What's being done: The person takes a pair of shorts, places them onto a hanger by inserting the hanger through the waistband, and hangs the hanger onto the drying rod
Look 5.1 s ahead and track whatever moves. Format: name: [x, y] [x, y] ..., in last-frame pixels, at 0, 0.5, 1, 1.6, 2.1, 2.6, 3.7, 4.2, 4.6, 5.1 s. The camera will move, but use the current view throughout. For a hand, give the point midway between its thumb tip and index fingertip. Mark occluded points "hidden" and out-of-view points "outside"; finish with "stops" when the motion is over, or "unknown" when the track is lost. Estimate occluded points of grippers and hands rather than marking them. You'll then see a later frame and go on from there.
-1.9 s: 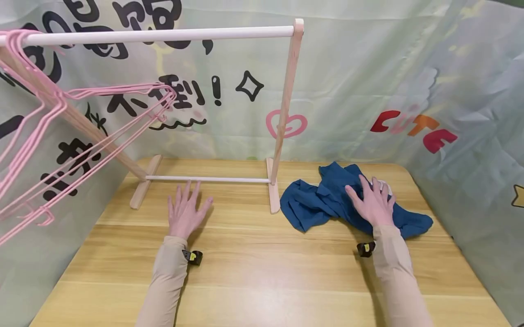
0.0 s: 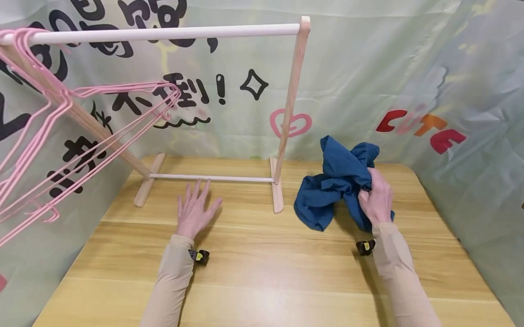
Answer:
blue shorts with white drawstring: [341, 183] [310, 186] [270, 229] [274, 230] [272, 232] [268, 232] [266, 221] [259, 222] [258, 217] [267, 201]
right hand: [372, 178] [336, 182] [279, 224] [299, 204] [288, 208] [273, 198] [302, 176] [292, 188] [292, 175] [328, 158]

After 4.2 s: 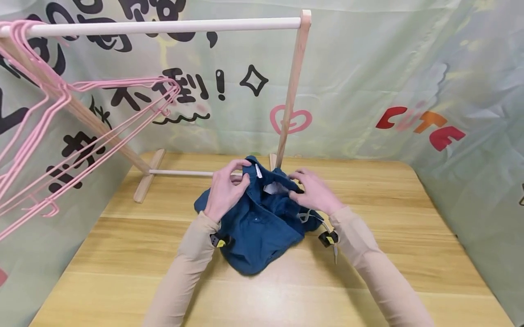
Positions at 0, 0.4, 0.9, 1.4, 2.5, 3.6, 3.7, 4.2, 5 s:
blue shorts with white drawstring: [259, 218] [257, 214] [266, 198] [275, 185] [270, 200] [267, 213] stops
left hand: [254, 170] [256, 170] [230, 191] [212, 156] [223, 170] [217, 184] [212, 181] [168, 159] [63, 135]
right hand: [292, 184] [291, 172] [328, 155] [342, 142] [340, 175] [329, 182] stops

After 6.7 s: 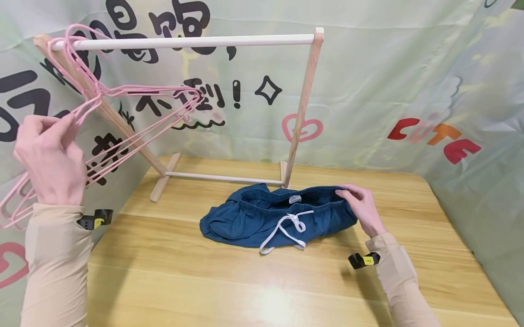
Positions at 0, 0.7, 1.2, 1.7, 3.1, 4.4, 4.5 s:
pink wire hanger: [102, 94] [97, 73] [117, 90] [150, 108] [220, 152] [269, 163] [272, 162]
left hand: [75, 115] [65, 99] [78, 110] [118, 130] [188, 159] [236, 165] [240, 166]
right hand: [341, 188] [341, 189] [341, 189] [342, 188] [344, 183] [335, 175] [333, 173]

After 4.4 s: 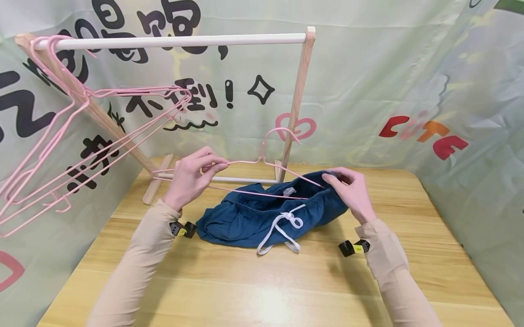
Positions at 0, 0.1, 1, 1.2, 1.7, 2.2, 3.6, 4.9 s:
blue shorts with white drawstring: [272, 214] [272, 214] [276, 213] [276, 212] [279, 211] [281, 214] [284, 207] [278, 202]
pink wire hanger: [263, 163] [266, 162] [286, 165] [290, 165] [292, 164] [295, 166] [330, 156] [334, 166]
left hand: [230, 166] [234, 166] [257, 169] [261, 170] [264, 169] [267, 170] [234, 195] [215, 174]
right hand: [329, 174] [327, 172] [317, 164] [313, 163] [303, 166] [305, 169] [337, 160] [342, 171]

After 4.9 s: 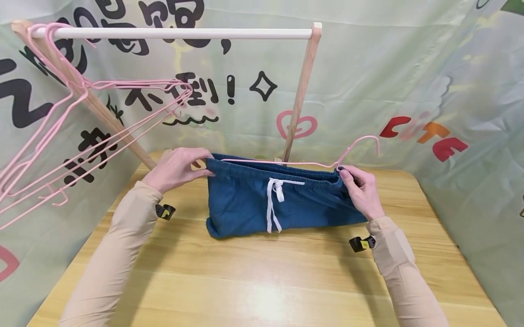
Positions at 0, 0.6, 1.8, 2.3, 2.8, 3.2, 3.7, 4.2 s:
blue shorts with white drawstring: [278, 200] [280, 207] [286, 208] [286, 206] [283, 203] [276, 199] [271, 197] [267, 194]
pink wire hanger: [336, 165] [326, 169] [313, 167] [314, 167] [304, 163] [298, 158] [287, 151] [281, 144]
left hand: [216, 170] [224, 178] [252, 176] [247, 181] [239, 178] [234, 173] [223, 168] [214, 162]
right hand: [343, 171] [335, 174] [321, 171] [323, 169] [329, 170] [337, 171] [349, 178] [356, 176]

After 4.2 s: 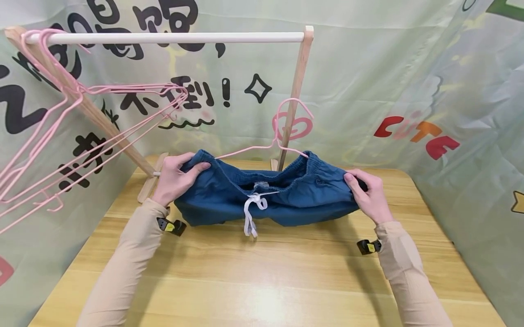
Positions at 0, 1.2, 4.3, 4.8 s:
blue shorts with white drawstring: [264, 195] [255, 184] hidden [193, 157]
pink wire hanger: [276, 145] [277, 116] hidden [215, 82]
left hand: [210, 164] [168, 151] unknown
right hand: [350, 176] [363, 154] [346, 172] [345, 171]

